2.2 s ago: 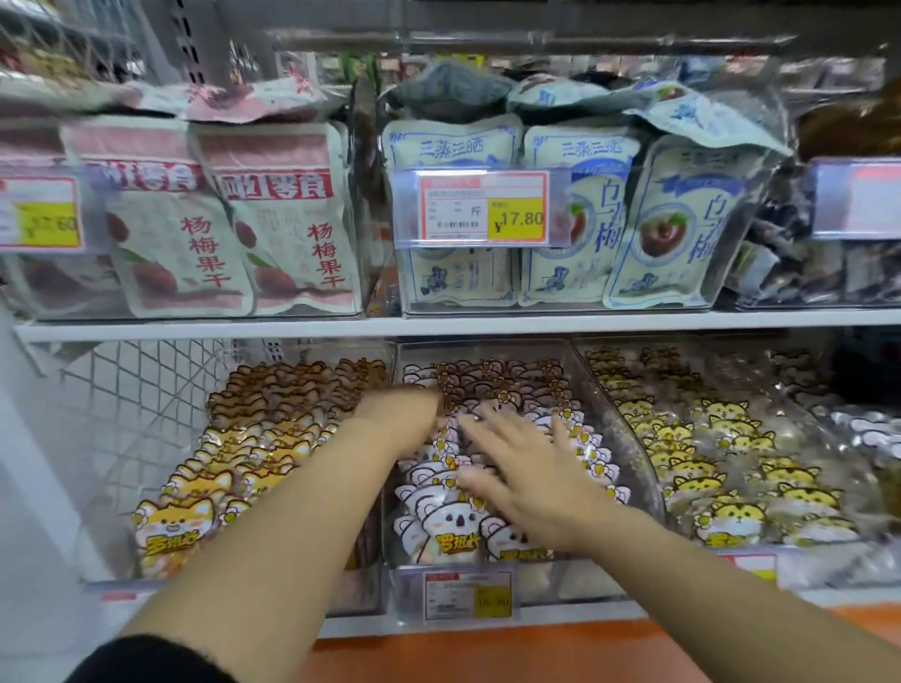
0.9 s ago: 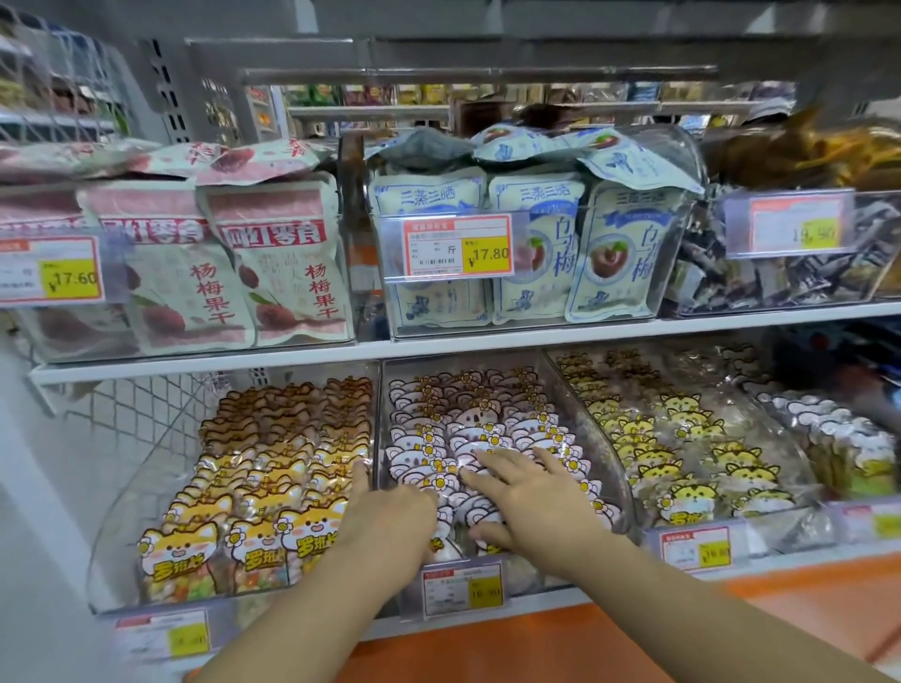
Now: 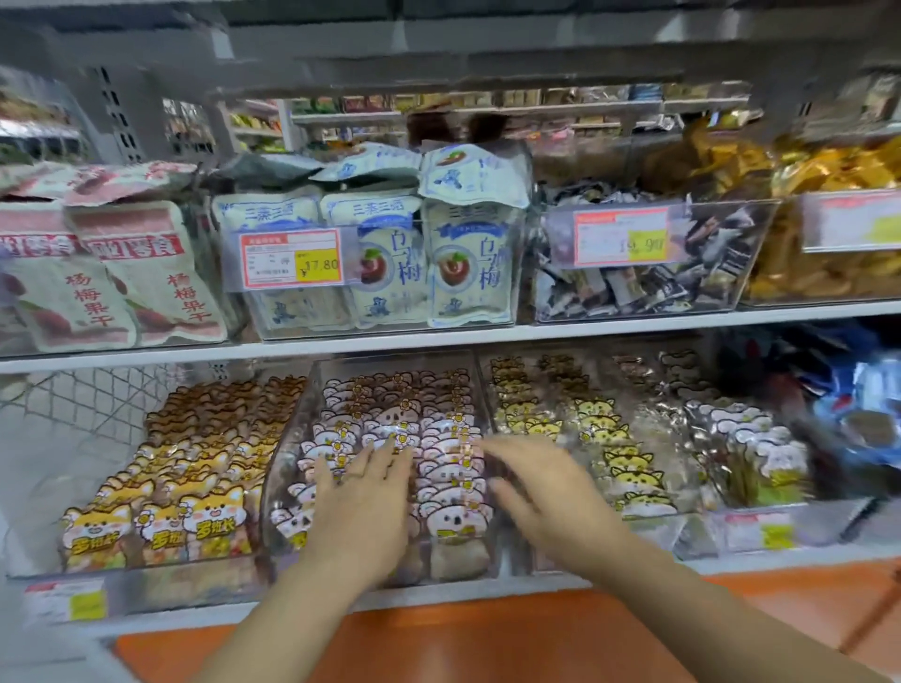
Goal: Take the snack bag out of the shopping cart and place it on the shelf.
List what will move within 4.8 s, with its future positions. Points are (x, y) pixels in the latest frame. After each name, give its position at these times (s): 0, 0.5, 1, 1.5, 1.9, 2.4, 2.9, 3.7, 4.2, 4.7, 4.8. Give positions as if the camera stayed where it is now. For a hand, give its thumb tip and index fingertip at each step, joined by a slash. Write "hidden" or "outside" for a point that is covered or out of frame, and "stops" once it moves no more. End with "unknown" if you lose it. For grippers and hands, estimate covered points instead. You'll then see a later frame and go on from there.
left hand: (403, 500)/(413, 438) (533, 516)/(529, 500) (591, 509)/(553, 430) (588, 506)/(562, 445) (604, 472)/(547, 401) (561, 409)/(531, 390) (566, 423)/(543, 416) (576, 419)/(528, 392) (573, 415)/(521, 392) (572, 407)/(517, 375) (566, 400)/(521, 364)
right hand: (488, 484)/(474, 448) (550, 510)/(549, 501) (565, 449)/(567, 422) (575, 479)/(577, 429) (569, 419)/(568, 398) (570, 396)/(568, 390) (576, 405)/(590, 418) (567, 397)/(576, 395) (542, 376)/(545, 380) (544, 372)/(555, 358) (555, 371)/(563, 352)

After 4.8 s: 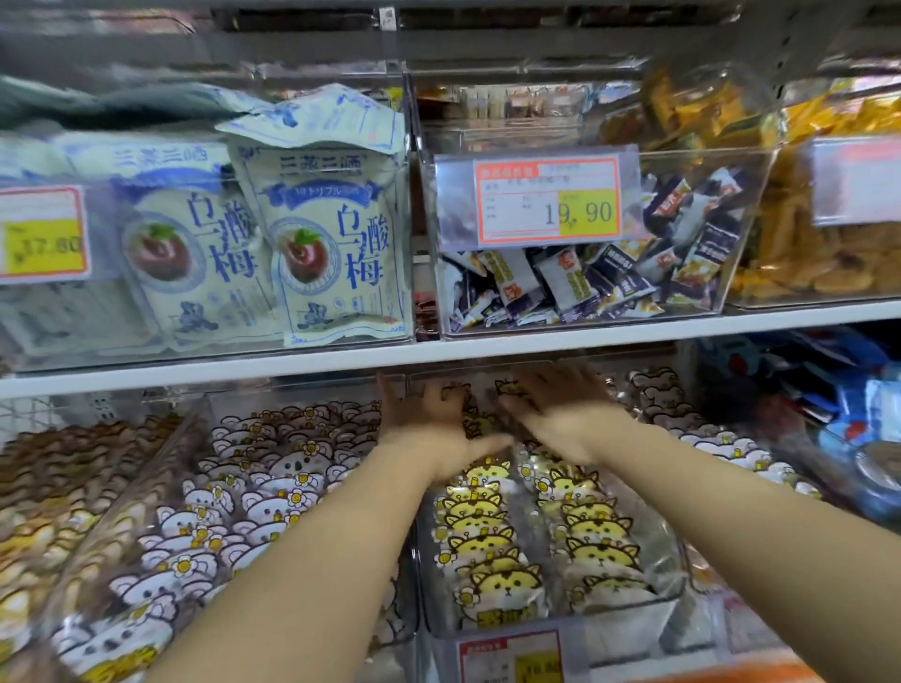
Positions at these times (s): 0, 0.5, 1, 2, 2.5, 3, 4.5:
left hand: (515, 438)/(465, 392) (524, 557)/(518, 474) (535, 566)/(521, 474) (535, 577)/(472, 466) (532, 582)/(475, 469) (268, 602)/(257, 563) outside
right hand: (500, 402)/(515, 376) (525, 518)/(511, 462) (553, 566)/(547, 499) (496, 509)/(502, 451) (494, 455)/(505, 419) (290, 642)/(332, 587) (4, 653)/outside

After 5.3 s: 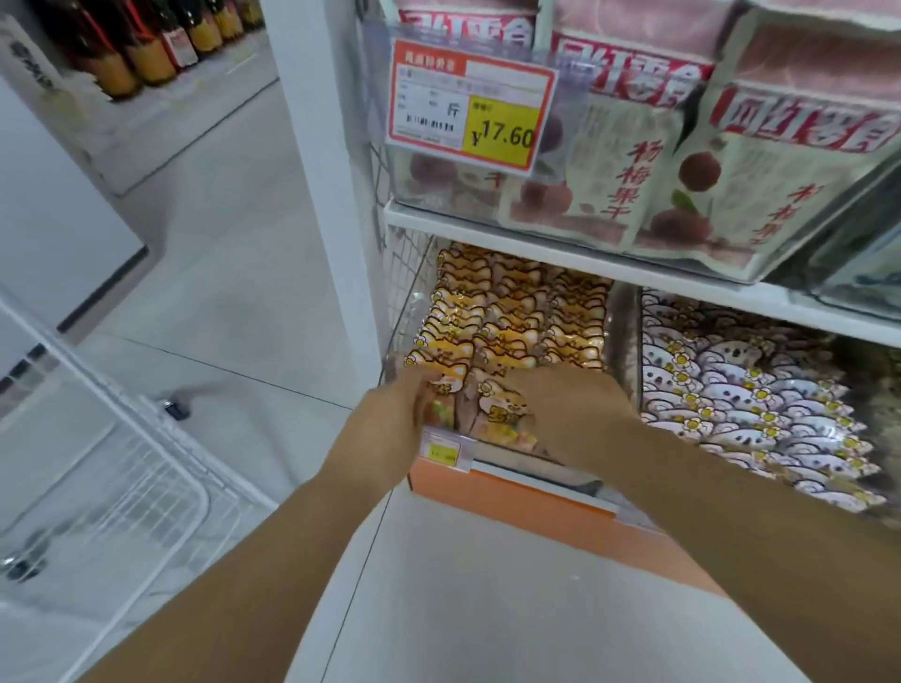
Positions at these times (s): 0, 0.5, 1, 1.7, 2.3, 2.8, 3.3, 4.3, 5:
left hand: (411, 407)/(438, 377) (468, 424)/(456, 404) (467, 424)/(456, 411) (488, 412)/(490, 370) (478, 416)/(468, 355) (462, 404)/(465, 355) (467, 412)/(455, 345) (452, 413)/(450, 382) (446, 412)/(462, 404)
right hand: (538, 405)/(497, 377) (540, 413)/(536, 400) (469, 484)/(481, 450) (503, 447)/(497, 405) (526, 436)/(512, 409) (496, 379)/(490, 389) (496, 380)/(520, 378) (516, 429)/(533, 440) (499, 436)/(524, 391)

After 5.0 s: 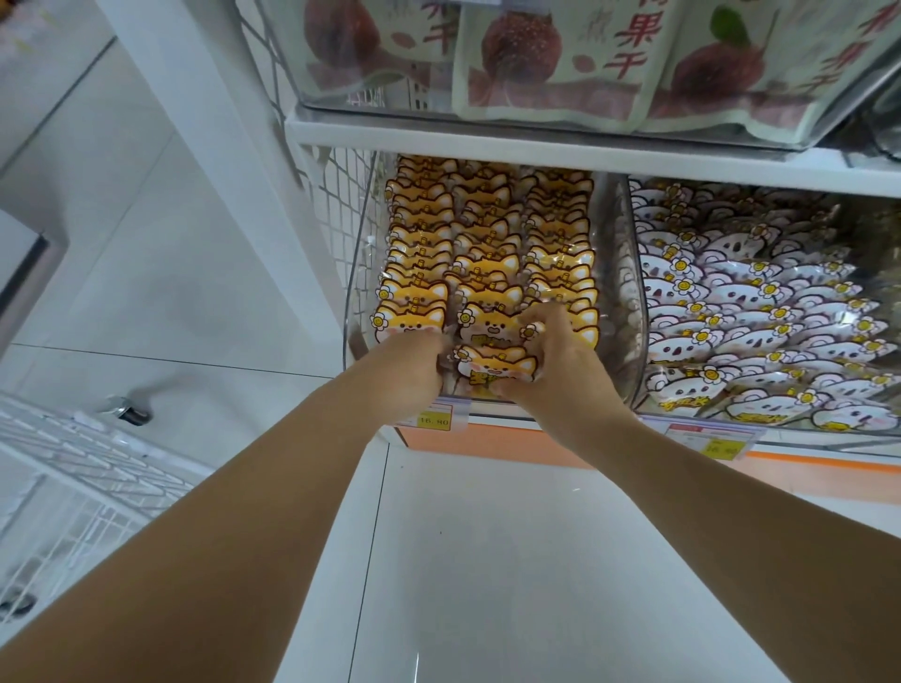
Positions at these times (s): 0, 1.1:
left hand: (430, 370)/(445, 356) (450, 359)/(437, 338)
right hand: (492, 386)/(513, 331) (512, 347)/(518, 322)

